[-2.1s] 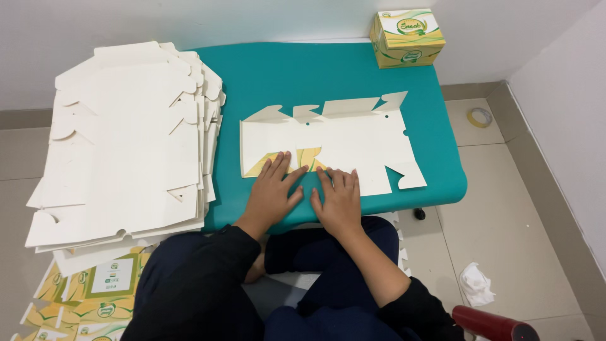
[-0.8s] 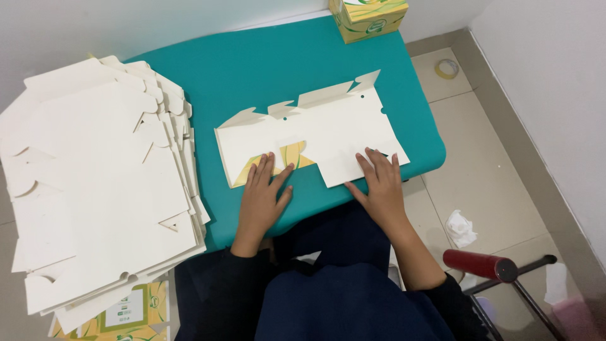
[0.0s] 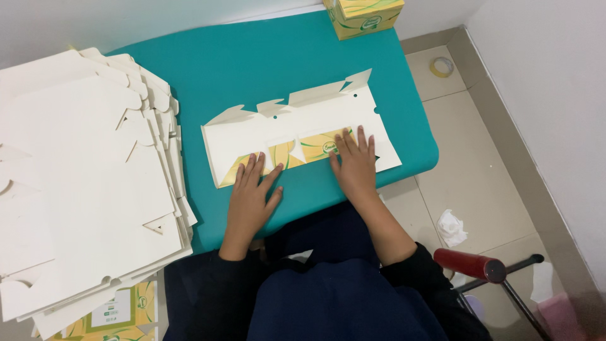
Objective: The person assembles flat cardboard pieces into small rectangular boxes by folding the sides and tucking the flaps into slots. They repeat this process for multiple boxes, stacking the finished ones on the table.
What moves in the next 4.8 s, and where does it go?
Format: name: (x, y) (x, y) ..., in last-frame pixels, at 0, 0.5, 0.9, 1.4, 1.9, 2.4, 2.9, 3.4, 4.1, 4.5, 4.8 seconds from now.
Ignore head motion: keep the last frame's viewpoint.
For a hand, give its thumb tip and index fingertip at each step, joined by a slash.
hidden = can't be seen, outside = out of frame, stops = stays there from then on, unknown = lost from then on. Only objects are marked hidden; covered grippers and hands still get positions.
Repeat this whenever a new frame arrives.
yellow and white cardboard snack box: (295, 131) (296, 129) (296, 127) (285, 131) (285, 131) (284, 130) (285, 131) (280, 129) (269, 107) stops
left hand: (281, 187)/(283, 164) (282, 189)/(281, 174) (334, 185)/(316, 155) (325, 188)/(310, 159) (324, 187)/(309, 160) (306, 174)/(288, 145) (300, 171)/(290, 145) (300, 158)/(297, 155) (296, 127)/(296, 123) (293, 126)/(294, 124) (298, 129)/(298, 124)
right hand: (330, 151)/(336, 135) (320, 167)/(320, 151) (334, 179)/(335, 156) (383, 168)/(381, 150) (368, 148)/(378, 139) (369, 145)/(375, 138) (367, 144)/(377, 138) (357, 139)/(355, 140) (343, 115)/(336, 111) (350, 115)/(343, 109) (340, 118)/(327, 113)

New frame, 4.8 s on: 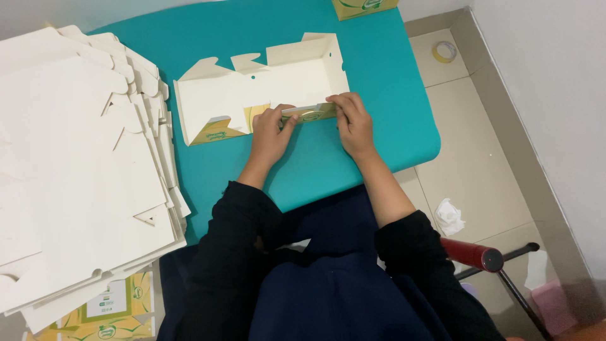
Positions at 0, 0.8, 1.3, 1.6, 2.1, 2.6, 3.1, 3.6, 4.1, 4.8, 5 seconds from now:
yellow and white cardboard snack box: (265, 90) (263, 93) (263, 92) (266, 91) (268, 95) (265, 91) (253, 96) (255, 98) (253, 97) (263, 89) (281, 97)
left hand: (296, 115)/(296, 110) (302, 116)/(299, 114) (297, 113)/(281, 125) (300, 112)/(279, 127) (259, 127)/(263, 109) (254, 130)/(252, 124) (277, 124)/(281, 117) (287, 127)/(296, 113) (293, 131)/(304, 121) (279, 132)/(287, 130) (251, 127)/(261, 134)
right hand: (341, 104)/(327, 99) (229, 245)/(223, 240) (280, 331)/(273, 318) outside (325, 149)/(315, 134) (331, 114)/(323, 107) (314, 123)/(306, 118) (314, 123)/(307, 117) (315, 123)/(306, 117) (356, 111)/(354, 91) (366, 108)/(362, 92)

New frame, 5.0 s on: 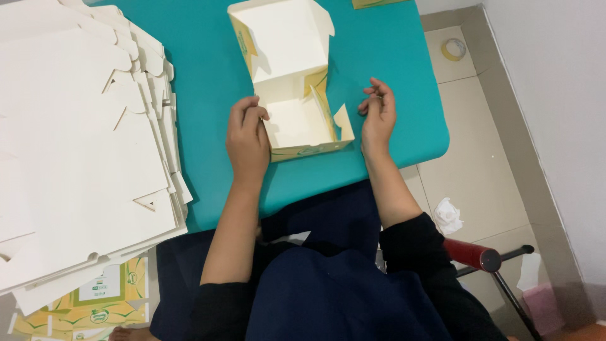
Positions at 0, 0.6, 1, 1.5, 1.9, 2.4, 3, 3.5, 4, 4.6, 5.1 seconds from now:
yellow and white cardboard snack box: (289, 83) (294, 83) (285, 33) (289, 36) stops
left hand: (256, 113)/(266, 121) (329, 162)/(300, 111) (260, 94)/(258, 89) (264, 88)/(260, 83) (257, 84)/(250, 80) (265, 89)/(268, 78) (272, 92)/(274, 81) (270, 86)/(264, 87) (258, 80)/(254, 80) (265, 82)/(266, 82) (276, 84)/(270, 81)
right hand: (375, 101)/(372, 84) (307, 123)/(301, 117) (284, 81)/(278, 72) (300, 75)/(293, 70) (320, 67)/(313, 67) (301, 72)/(298, 68) (295, 78)/(289, 75) (292, 82)/(283, 79) (293, 82)/(285, 80) (294, 83)/(286, 80) (287, 85)/(289, 85)

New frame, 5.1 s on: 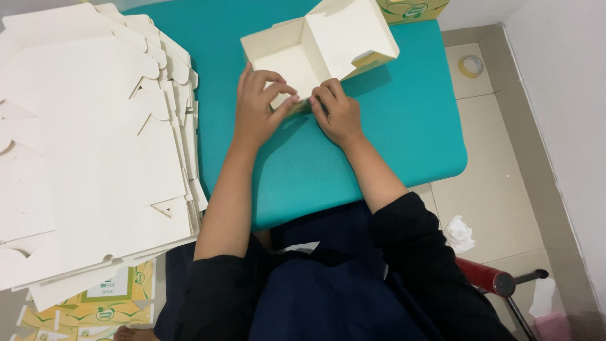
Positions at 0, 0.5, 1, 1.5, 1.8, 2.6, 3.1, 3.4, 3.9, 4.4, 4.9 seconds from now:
yellow and white cardboard snack box: (317, 52) (303, 75) (303, 76) (308, 74) (310, 89) (309, 90) (310, 91) (309, 93) (310, 94) (309, 89) (310, 84)
left hand: (299, 96)/(293, 93) (236, 68)/(236, 53) (264, 79)/(263, 57) (254, 71)/(262, 52) (278, 84)/(261, 53) (271, 83)/(263, 54) (273, 83)/(263, 56) (271, 84)/(263, 56) (269, 86)/(263, 56) (272, 80)/(262, 52) (272, 82)/(267, 56)
right hand: (310, 97)/(311, 96) (333, 96)/(330, 108) (366, 54)/(358, 55) (356, 37)/(344, 34) (349, 71)/(343, 54) (349, 79)/(343, 58) (350, 83)/(349, 57) (350, 82)/(348, 56) (360, 73)/(348, 54) (348, 79)/(351, 52) (346, 81)/(350, 53)

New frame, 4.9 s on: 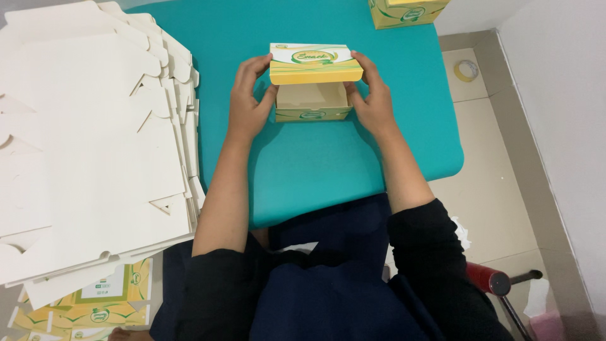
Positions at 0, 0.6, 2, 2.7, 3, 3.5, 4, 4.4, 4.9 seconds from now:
yellow and white cardboard snack box: (314, 81) (314, 79) (386, 31) outside outside outside stops
flat die-cut cardboard box blank: (76, 127) (76, 127) (76, 127) (76, 127) (76, 127) (76, 127) (76, 127) (107, 116) (112, 118)
left hand: (275, 81)/(271, 55) (284, 93)/(280, 68) (354, 93)/(310, 64) outside (413, 5)/outside (376, 115)/(374, 101) (81, 224)/(49, 192) (88, 269)/(41, 236) (92, 272)/(45, 242)
right hand: (348, 81)/(352, 54) (357, 98)/(351, 73) (378, 91)/(389, 70) outside (444, 3)/outside (380, 55)/(381, 25) (189, 222)/(184, 192) (164, 252)/(156, 237) (169, 234)/(164, 224)

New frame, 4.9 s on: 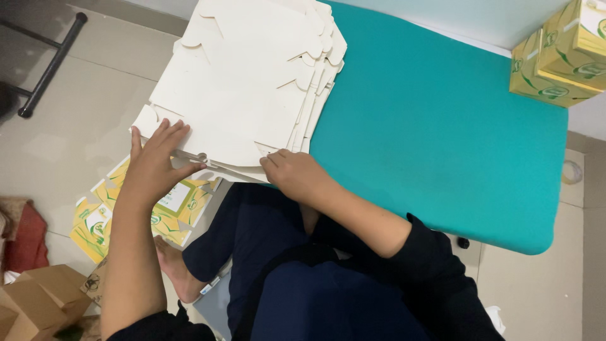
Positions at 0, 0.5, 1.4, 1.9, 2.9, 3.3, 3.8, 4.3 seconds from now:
flat die-cut cardboard box blank: (242, 74) (242, 74) (417, 130) (415, 129) (416, 129) (414, 134) (421, 140) (413, 142)
left hand: (208, 168)/(190, 131) (206, 161)/(201, 137) (395, 174)/(400, 160) (375, 172)/(382, 151) (384, 191)/(382, 150) (386, 184)/(377, 176) (415, 208)/(423, 177) (411, 206)/(413, 170)
right hand: (267, 171)/(266, 162) (278, 158)/(274, 156) (473, 208)/(483, 192) (412, 191)/(429, 172) (399, 192)/(413, 168) (417, 202)/(408, 184) (444, 160)/(437, 144) (426, 153)/(426, 135)

